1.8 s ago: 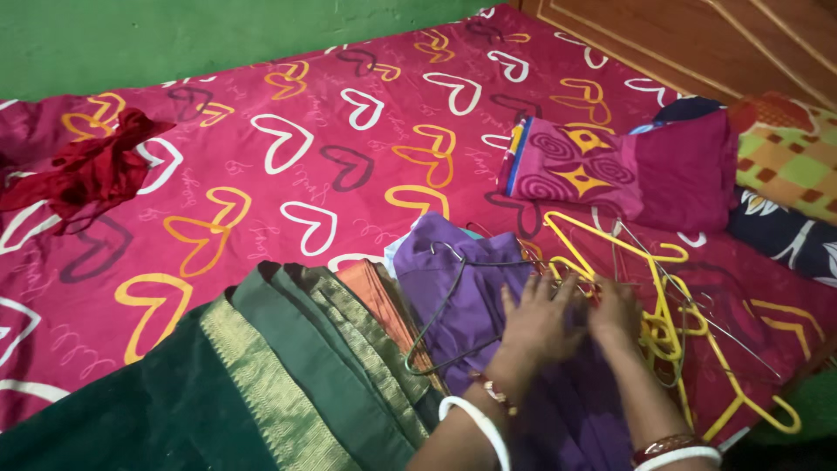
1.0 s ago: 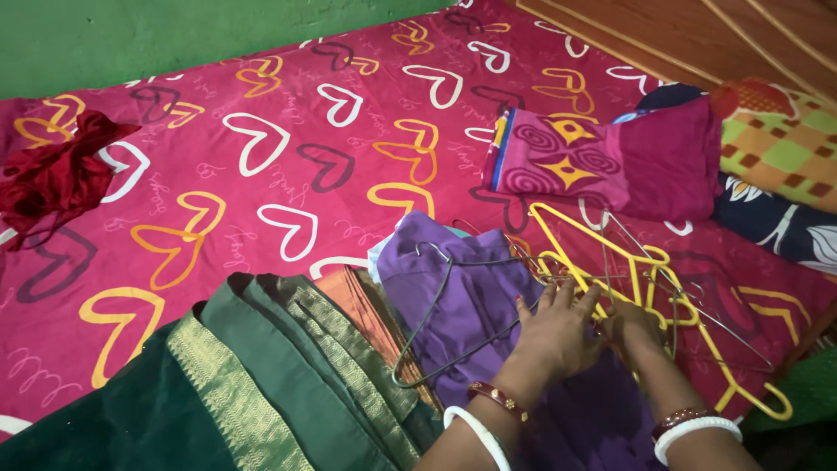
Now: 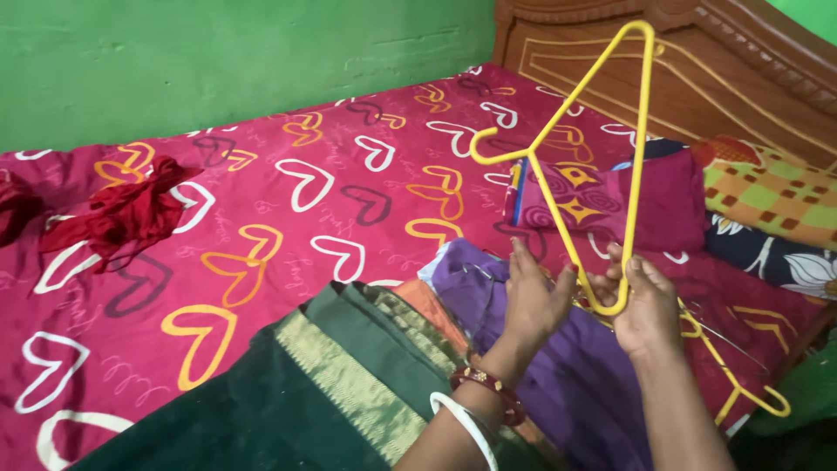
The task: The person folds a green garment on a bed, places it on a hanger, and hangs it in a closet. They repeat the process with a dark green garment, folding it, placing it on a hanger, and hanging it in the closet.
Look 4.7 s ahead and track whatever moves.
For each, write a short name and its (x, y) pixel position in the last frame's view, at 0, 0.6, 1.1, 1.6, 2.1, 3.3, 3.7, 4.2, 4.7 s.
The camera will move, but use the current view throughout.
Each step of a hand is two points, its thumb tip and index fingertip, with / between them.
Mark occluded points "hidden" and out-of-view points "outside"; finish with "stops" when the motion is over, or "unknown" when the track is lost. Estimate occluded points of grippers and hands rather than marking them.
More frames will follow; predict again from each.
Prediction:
yellow plastic hanger: (595, 164) (482, 209) (455, 236) (446, 333) (385, 355) outside outside outside outside
dark green saree with gold border: (281, 399) (281, 399) (281, 399) (281, 399) (281, 399) (281, 399) (281, 399) outside (377, 460)
left hand: (575, 269)/(511, 238) (504, 263)/(494, 229) (490, 300)/(482, 264) (496, 415)/(474, 353) (421, 453)/(406, 385) outside outside outside outside
right hand: (634, 261)/(614, 253) (544, 280)/(526, 274) (464, 284)/(474, 229) (457, 347)/(439, 318) (459, 359)/(465, 315) outside/(183, 438) outside/(112, 465) outside outside

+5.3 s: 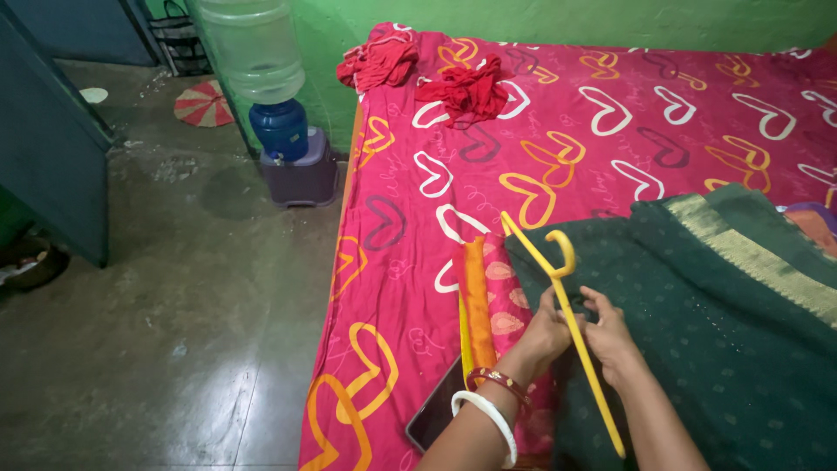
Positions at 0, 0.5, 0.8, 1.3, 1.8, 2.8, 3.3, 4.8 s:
yellow plastic hanger: (565, 314) (570, 310) (549, 305) (535, 316) (519, 332) stops
dark green saree with gold border: (687, 334) (691, 332) (689, 317) (675, 315) (680, 318) (700, 316) (685, 309) (773, 274)
left hand: (583, 317)/(559, 284) (534, 262)/(559, 256) (517, 264)/(541, 261) (524, 337)/(522, 330) (602, 354)/(601, 324) (661, 373)/(628, 370) (646, 378)/(598, 310) outside
right hand: (566, 316)/(584, 291) (606, 300)/(603, 278) (624, 274)/(622, 253) (595, 301)/(603, 275) (593, 312)/(625, 273) (628, 298)/(629, 279) (587, 279)/(597, 242) outside

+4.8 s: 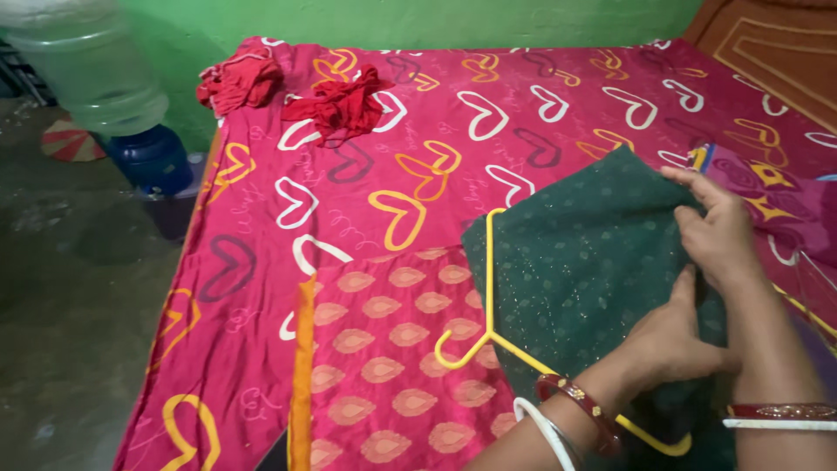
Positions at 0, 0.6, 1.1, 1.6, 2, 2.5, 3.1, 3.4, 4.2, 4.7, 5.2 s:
yellow plastic hanger: (523, 334) (523, 334) (524, 329) (521, 338) (480, 344) (453, 349) (455, 349) (445, 348) (447, 342) stops
dark green saree with gold border: (602, 288) (598, 308) (597, 320) (598, 324) (585, 323) stops
left hand: (737, 366)/(679, 267) (666, 358)/(650, 301) (526, 323)/(528, 302) (506, 335)/(498, 287) (463, 340)/(457, 291) (422, 337)/(431, 288) (439, 298)/(443, 283) (427, 304)/(434, 284) (557, 356)/(546, 302) (616, 427)/(583, 322) (623, 430)/(586, 322)
right hand: (678, 212)/(663, 172) (621, 246)/(634, 210) (549, 290)/(572, 252) (538, 289)/(563, 253) (543, 288)/(565, 254) (542, 294)/(563, 259) (533, 295)/(558, 259) (531, 297)/(554, 260) (549, 309)/(567, 270) (596, 335)/(626, 297) (651, 312)/(710, 296)

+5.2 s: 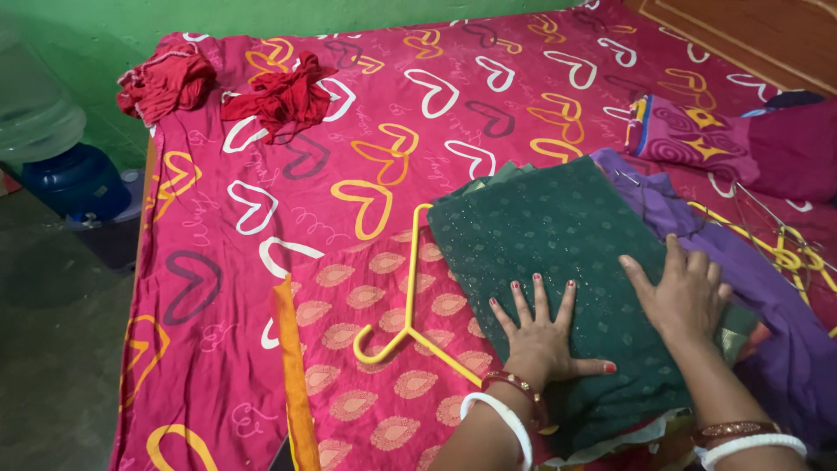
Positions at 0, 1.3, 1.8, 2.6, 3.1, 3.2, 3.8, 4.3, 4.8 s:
dark green saree with gold border: (569, 288) (554, 277) (546, 266) (551, 274) (569, 286) (572, 289) (573, 290) (570, 293) (583, 286)
left hand: (616, 376)/(567, 282) (596, 297)/(563, 240) (585, 286)/(552, 232) (578, 280)/(546, 230) (584, 290)/(553, 248) (594, 297)/(559, 255) (633, 334)/(585, 270) (628, 358)/(588, 282) (489, 334)/(495, 299)
right hand: (625, 263)/(674, 239) (577, 199)/(607, 178) (568, 166)/(591, 156) (549, 198)/(568, 165) (580, 251)/(607, 221) (592, 260)/(628, 231) (638, 275)/(693, 269) (621, 258)/(646, 233) (517, 285)/(511, 267)

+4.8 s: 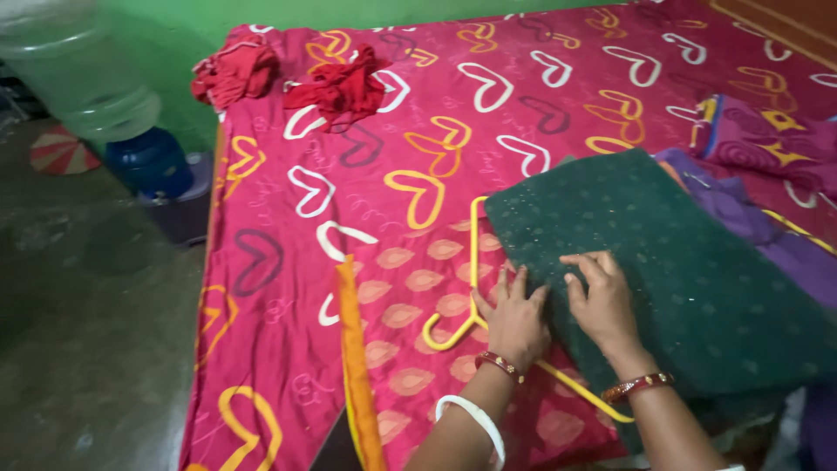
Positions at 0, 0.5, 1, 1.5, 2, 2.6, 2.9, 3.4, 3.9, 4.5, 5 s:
yellow plastic hanger: (507, 311) (499, 315) (507, 323) (531, 304) (612, 253) (752, 111) (810, 73) outside outside outside outside
dark green saree with gold border: (647, 281) (647, 281) (614, 290) (634, 291) (644, 295) (613, 270) (617, 262) (652, 231) (657, 214) (641, 209) (658, 216)
left hand: (538, 323)/(544, 290) (485, 328)/(471, 288) (464, 298)/(465, 273) (438, 279)/(427, 244) (528, 269)/(542, 227) (666, 236)/(670, 184) (720, 202)/(687, 194) (823, 82)/(805, 89) (823, 45)/(793, 49) outside outside
right hand: (570, 277)/(565, 258) (490, 324)/(484, 292) (480, 323)/(475, 290) (502, 288)/(492, 268) (578, 203)/(584, 180) (741, 42)/outside outside outside outside outside outside

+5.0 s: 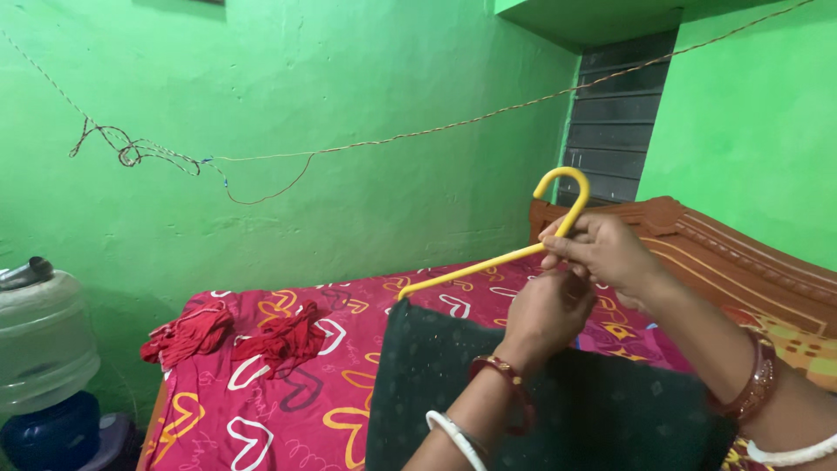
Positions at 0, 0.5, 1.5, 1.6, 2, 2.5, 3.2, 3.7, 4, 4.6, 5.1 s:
yellow plastic hanger: (556, 277) (564, 269) (791, 304) outside outside outside hidden hidden hidden hidden hidden
dark green saree with gold border: (536, 406) (556, 401) (714, 463) outside outside outside hidden outside outside outside outside
left hand: (594, 295)/(586, 300) (559, 244)/(542, 223) outside/(777, 253) outside/(830, 265) outside unknown
right hand: (547, 239)/(542, 237) (572, 233)/(554, 216) (797, 230)/(782, 220) outside/(835, 219) outside outside unknown

